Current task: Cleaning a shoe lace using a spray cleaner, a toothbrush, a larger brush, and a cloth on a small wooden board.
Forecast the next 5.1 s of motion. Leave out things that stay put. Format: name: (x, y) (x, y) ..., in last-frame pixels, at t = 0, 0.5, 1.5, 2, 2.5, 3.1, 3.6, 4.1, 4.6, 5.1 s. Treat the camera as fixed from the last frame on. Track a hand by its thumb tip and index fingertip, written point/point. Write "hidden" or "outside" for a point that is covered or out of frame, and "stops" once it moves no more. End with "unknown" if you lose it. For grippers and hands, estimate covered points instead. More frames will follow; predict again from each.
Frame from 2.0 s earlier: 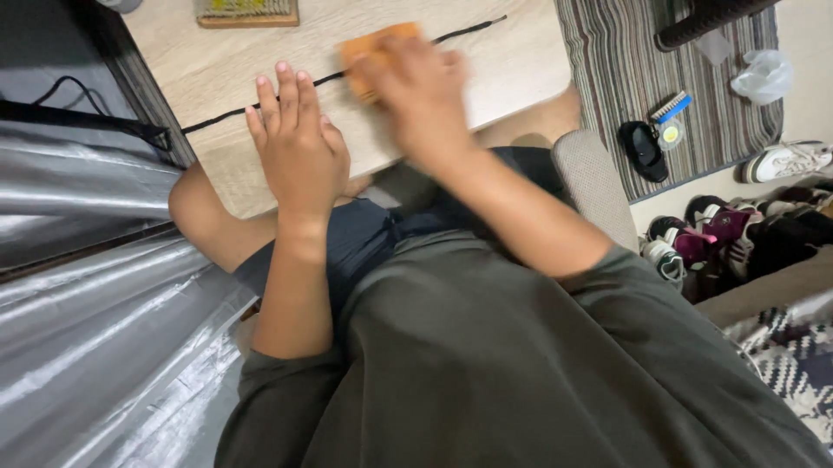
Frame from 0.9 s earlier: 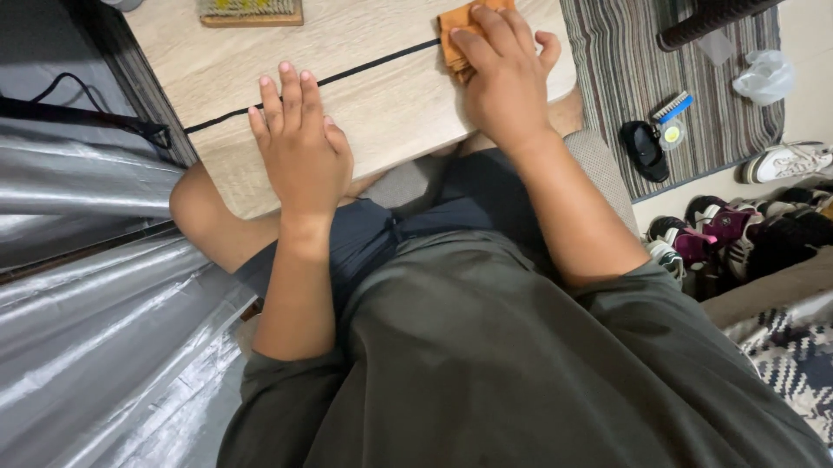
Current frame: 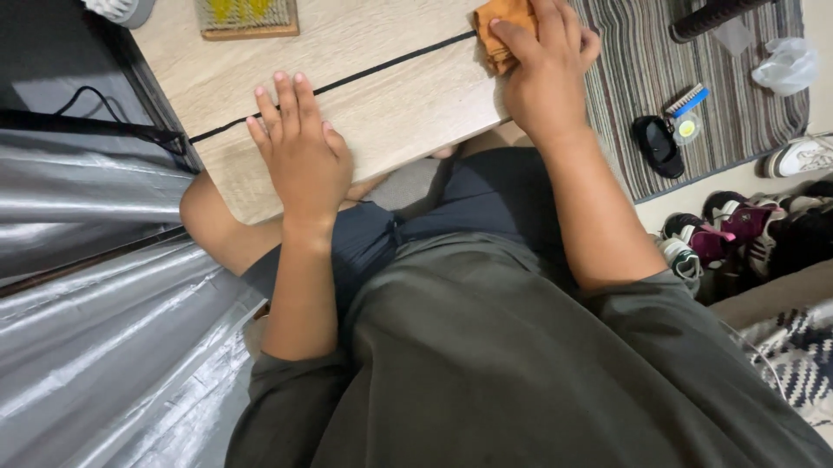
black shoelace: (336, 85) (336, 85) (336, 85) (318, 102) (299, 122) (287, 132) (271, 146) (367, 129) (398, 158) (396, 84)
folded orange cloth: (512, 31) (512, 30) (566, 3) outside (421, 12) stops
left hand: (328, 130)/(299, 78) (452, 47)/(453, 41) (456, 37)/(458, 27) (434, 71)/(434, 69) (419, 86)/(417, 84) (397, 91)/(399, 90) (385, 123)/(380, 96) (367, 157)/(365, 116) (353, 197)/(332, 205) (266, 135)/(273, 148)
right hand: (516, 51)/(496, 24) (515, 56)/(495, 28) (570, 7)/outside (472, 11)/outside (442, 76)/(418, 55) (413, 100)/(404, 93) (409, 110)/(406, 110) (407, 142)/(403, 145) (415, 173)/(415, 175) (540, 53)/(531, 63)

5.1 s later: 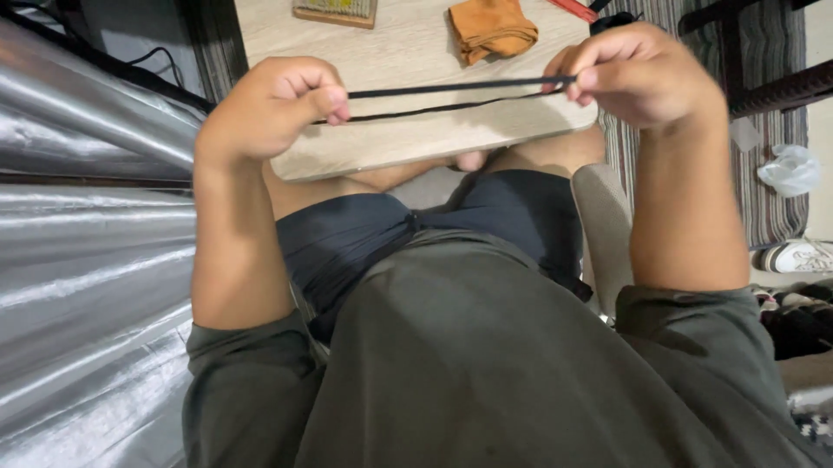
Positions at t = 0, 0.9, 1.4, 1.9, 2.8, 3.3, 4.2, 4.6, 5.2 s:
black shoelace: (456, 87) (551, 78) (559, 70) (537, 96) (483, 88) (487, 88) (505, 84) stops
folded orange cloth: (492, 30) (492, 30) (492, 30) (492, 30) (492, 30) (492, 30) (518, 25) (446, 53) (312, 103)
left hand: (341, 99)/(343, 112) (296, 107)/(300, 118) (289, 109)/(292, 120) (286, 121)/(291, 129) (295, 123)/(299, 131) (315, 118)/(307, 131) (498, 21)/(503, 15) unknown
right hand: (589, 78)/(580, 85) (798, 44)/(795, 63) unknown

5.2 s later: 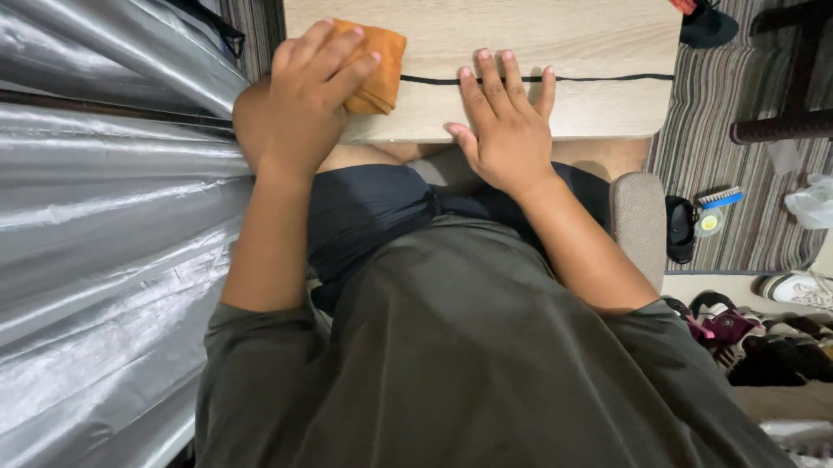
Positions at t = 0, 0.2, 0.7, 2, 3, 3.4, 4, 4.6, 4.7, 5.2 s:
black shoelace: (562, 79) (562, 79) (568, 78) (540, 44) (563, 69) (532, 68) (555, 70) (550, 106) (550, 102) (524, 100)
folded orange cloth: (362, 66) (357, 73) (360, 68) (365, 72) (369, 84) (370, 86) (369, 89) (367, 103) stops
left hand: (348, 75)/(371, 56) (341, 87)/(368, 61) (345, 79)/(366, 55) (411, 108)/(390, 52) (393, 127)/(394, 65) (393, 128)/(394, 66) (393, 127)/(395, 71) (397, 127)/(394, 86) stops
right hand: (447, 122)/(466, 65) (449, 121)/(467, 65) (455, 122)/(471, 65) (519, 98)/(531, 46) (581, 67)/(608, 26) (554, 18)/outside (570, 82)/(587, 37) (555, 134)/(580, 90) (539, 125)/(570, 80) (532, 73)/(547, 41)

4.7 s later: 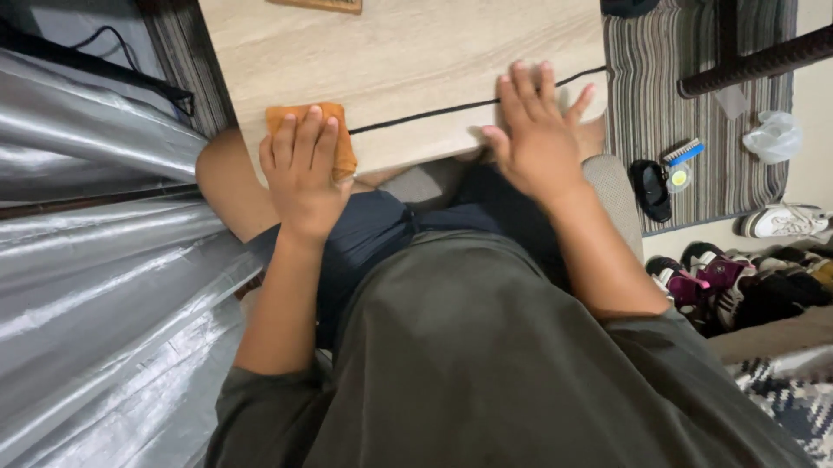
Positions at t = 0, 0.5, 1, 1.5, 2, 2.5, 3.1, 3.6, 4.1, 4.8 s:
black shoelace: (492, 101) (467, 104) (491, 101) (488, 97) (489, 75) (487, 47) (494, 51) (357, 78) stops
folded orange cloth: (310, 142) (312, 141) (312, 142) (307, 139) (304, 129) (300, 93) (302, 99) (303, 101) (303, 101) (307, 92)
left hand: (345, 155)/(333, 117) (345, 158)/(334, 118) (346, 154)/(334, 120) (349, 169)/(328, 115) (356, 141)/(324, 99) (349, 106)/(321, 63) (387, 181)/(323, 75) (375, 180)/(328, 79) (373, 174)/(328, 79) (380, 156)/(325, 67)
right hand: (486, 127)/(508, 75) (467, 78)/(477, 41) (580, 16)/(592, 32) (503, 130)/(517, 83) (503, 105)/(520, 59) (500, 77)/(522, 29) (513, 73)/(532, 23) unknown

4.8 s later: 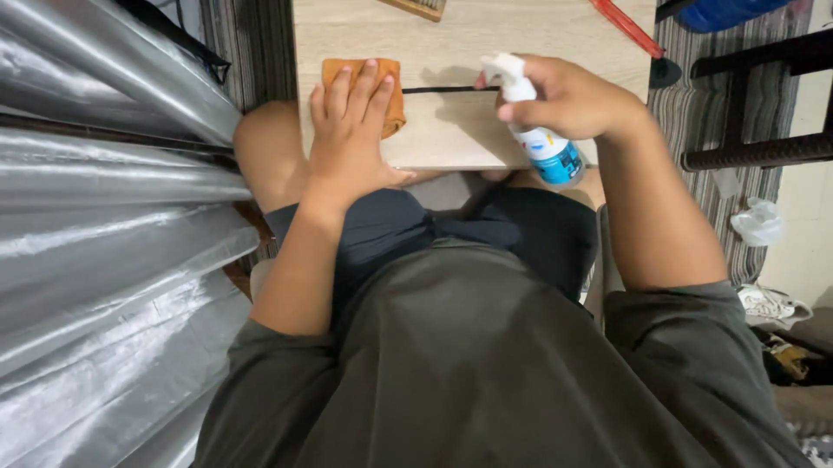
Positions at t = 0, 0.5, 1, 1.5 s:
white and blue spray bottle: (540, 133) (497, 121) (490, 122) (498, 123)
right hand: (509, 119)/(487, 85) (454, 120)/(450, 104) (444, 120)/(450, 108) (453, 121)/(447, 101)

